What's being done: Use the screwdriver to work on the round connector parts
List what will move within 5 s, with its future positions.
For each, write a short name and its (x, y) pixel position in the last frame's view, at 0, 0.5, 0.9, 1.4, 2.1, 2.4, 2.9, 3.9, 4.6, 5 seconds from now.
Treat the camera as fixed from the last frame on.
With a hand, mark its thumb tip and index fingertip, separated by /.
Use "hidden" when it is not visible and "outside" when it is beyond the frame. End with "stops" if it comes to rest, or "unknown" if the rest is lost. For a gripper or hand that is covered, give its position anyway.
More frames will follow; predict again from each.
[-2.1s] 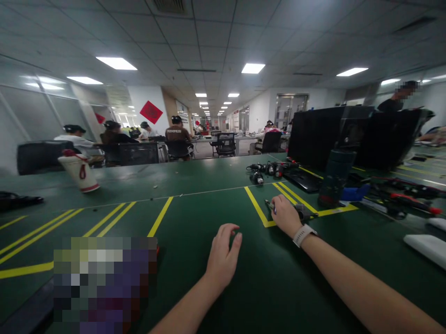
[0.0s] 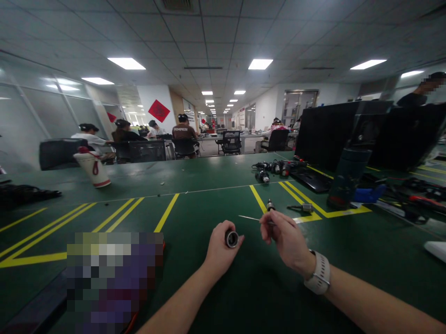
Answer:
purple-handled screwdriver: (263, 221) (263, 244) (259, 239) (258, 241) stops
right hand: (268, 211)/(262, 223) (255, 240)/(255, 251) (259, 235)/(257, 240) (259, 237)/(257, 244) (257, 238)/(256, 246) (258, 238)/(257, 244) (258, 239)/(257, 247) (258, 236)/(256, 242) (255, 237)/(253, 243) (254, 238)/(253, 245)

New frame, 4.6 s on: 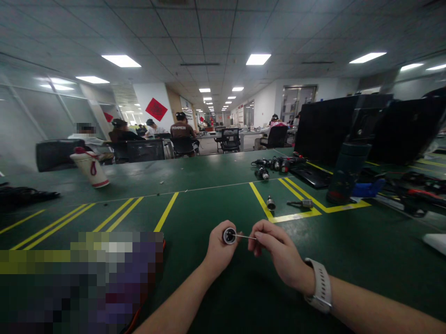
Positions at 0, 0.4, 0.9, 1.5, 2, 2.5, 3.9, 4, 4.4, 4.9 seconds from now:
purple-handled screwdriver: (255, 238) (256, 239) (256, 237) (260, 242) (259, 247) (260, 247) (256, 238) stops
right hand: (254, 235)/(253, 240) (254, 235)/(252, 242) (256, 232)/(255, 236) (257, 238)/(256, 249) (257, 242)/(256, 258) (259, 243)/(258, 257) (257, 235)/(255, 240) stops

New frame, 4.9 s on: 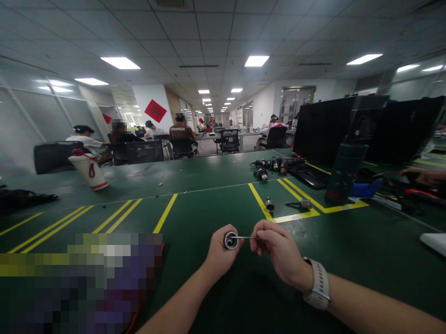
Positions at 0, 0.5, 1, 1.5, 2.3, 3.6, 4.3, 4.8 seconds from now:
purple-handled screwdriver: (255, 238) (255, 239) (255, 241) (258, 240) (256, 254) stops
left hand: (245, 241)/(238, 244) (243, 239)/(236, 243) (242, 240)/(236, 243) (242, 237)/(235, 242) (238, 235)/(232, 241) stops
right hand: (257, 234)/(256, 239) (256, 237)/(254, 241) (253, 237)/(253, 244) (257, 235)/(255, 241) (251, 251)/(248, 263) stops

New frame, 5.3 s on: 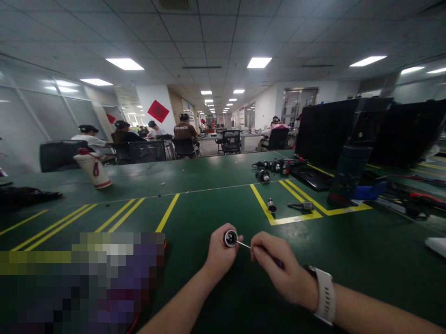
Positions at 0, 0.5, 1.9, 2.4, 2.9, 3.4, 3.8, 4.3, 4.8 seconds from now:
purple-handled screwdriver: (260, 252) (258, 256) (259, 259) (259, 259) (260, 262) (263, 235) (253, 235) (273, 209) (296, 199)
round metal connector with black tail: (230, 238) (232, 239) (232, 240) (230, 239) (228, 237) (227, 235) (245, 249) (257, 226) (289, 202)
left hand: (242, 238)/(234, 243) (239, 236)/(235, 242) (241, 238)/(236, 244) (241, 237)/(235, 243) (243, 237)/(235, 241) (241, 234)/(234, 239) (253, 256)/(259, 250) (252, 241)/(245, 218) (284, 295)/(290, 296)
right hand: (255, 249)/(254, 262) (256, 255)/(251, 263) (257, 258)/(251, 266) (257, 260)/(250, 268) (258, 263)/(252, 270) (261, 235)/(255, 239) (242, 261)/(243, 244) (262, 216)/(263, 208) (286, 198)/(291, 195)

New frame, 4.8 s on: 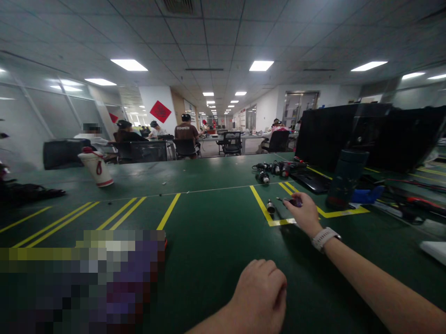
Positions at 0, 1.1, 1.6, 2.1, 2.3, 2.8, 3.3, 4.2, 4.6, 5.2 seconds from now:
purple-handled screwdriver: (294, 200) (311, 190) (255, 229) (267, 231) (265, 238) (265, 246) (266, 246) (266, 248) (266, 245) (263, 240)
round metal connector with black tail: hidden (308, 193) (279, 212) (235, 241) stops
left hand: (280, 293)/(286, 294) (279, 291)/(285, 291) (244, 256)/(253, 230) (248, 243)/(242, 241) (252, 245)/(245, 244) (251, 246)/(244, 247) (248, 243)/(243, 246) (247, 244)/(243, 247) (249, 244)/(243, 246) (251, 245)/(244, 246)
right hand: (284, 200)/(290, 197) (297, 195)/(303, 190) (248, 242)/(245, 229) (267, 212)/(268, 235) (261, 222)/(264, 246) (257, 234)/(264, 259) (258, 235)/(264, 259) (257, 236)/(266, 263) (260, 231)/(265, 259) (259, 224)/(261, 246)

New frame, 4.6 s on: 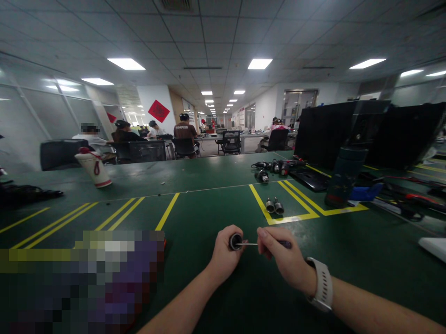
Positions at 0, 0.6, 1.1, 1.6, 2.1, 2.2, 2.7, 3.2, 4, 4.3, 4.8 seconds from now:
right hand: (259, 229)/(265, 258) (258, 222)/(260, 245) (258, 222)/(260, 245) (261, 216)/(263, 239) (258, 223)/(261, 245) (259, 221)/(261, 243) (260, 221)/(262, 245) (261, 223)/(262, 246) (259, 226)/(262, 250) (258, 227)/(261, 251) (261, 226)/(263, 251)

